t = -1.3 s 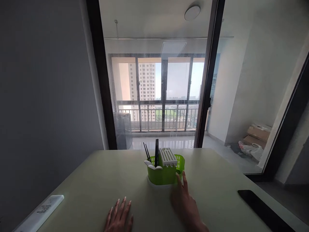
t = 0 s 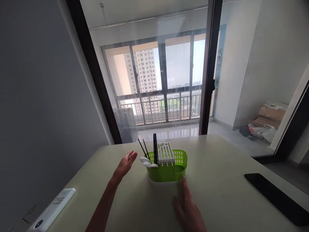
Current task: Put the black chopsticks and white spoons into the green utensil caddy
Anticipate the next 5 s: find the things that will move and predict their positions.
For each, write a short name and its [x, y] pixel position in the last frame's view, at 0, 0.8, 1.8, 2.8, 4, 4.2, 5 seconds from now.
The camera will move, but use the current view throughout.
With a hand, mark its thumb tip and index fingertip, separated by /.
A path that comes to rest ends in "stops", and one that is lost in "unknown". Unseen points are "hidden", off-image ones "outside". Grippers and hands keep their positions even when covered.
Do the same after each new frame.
bunch of black chopsticks: [154, 150] [155, 150] [109, 165] [107, 195] [109, 192] stops
left hand: [137, 152]/[136, 150] [159, 139]/[160, 144] [107, 147]/[107, 147] [118, 168]/[117, 169] [103, 184]/[102, 181] [100, 196]/[98, 192] unknown
right hand: [179, 196]/[183, 178] [178, 197]/[181, 178] [179, 199]/[180, 181] [179, 200]/[180, 183] stops

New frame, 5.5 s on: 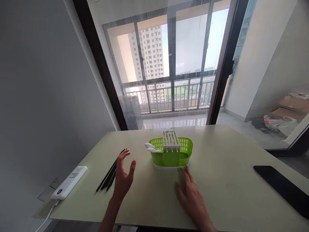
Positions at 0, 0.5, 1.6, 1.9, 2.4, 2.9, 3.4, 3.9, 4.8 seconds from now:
green utensil caddy: [171, 151] [171, 151] [171, 151] [171, 151] [171, 151] [171, 151] [172, 149] [143, 134] [131, 134]
bunch of white spoons: [153, 149] [156, 149] [133, 159] [128, 161] [126, 168] [124, 168] [126, 164] stops
left hand: [133, 161]/[131, 154] [162, 153]/[161, 149] unknown

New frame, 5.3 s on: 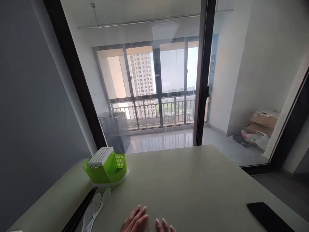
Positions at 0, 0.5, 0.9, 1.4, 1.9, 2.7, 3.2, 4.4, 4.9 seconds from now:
bunch of black chopsticks: [80, 212] [80, 212] [80, 212] [80, 212] [80, 212] outside outside [103, 217] [145, 207]

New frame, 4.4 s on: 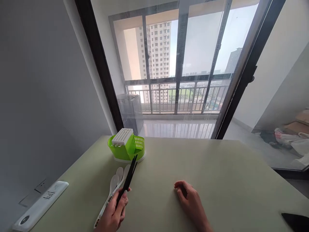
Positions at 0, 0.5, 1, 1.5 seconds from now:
bunch of black chopsticks: [126, 185] [161, 183] [159, 182] [155, 192]
left hand: [128, 193]/[130, 192] [157, 194]/[158, 187] unknown
right hand: [178, 188]/[175, 189] [174, 193]/[169, 176] [168, 193]/[159, 182] [172, 196]/[163, 180]

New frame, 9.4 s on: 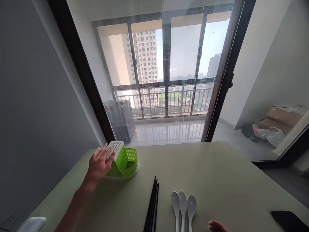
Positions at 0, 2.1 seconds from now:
green utensil caddy: [120, 162] [178, 160]
left hand: [113, 153]/[113, 147] [146, 212]/[146, 213]

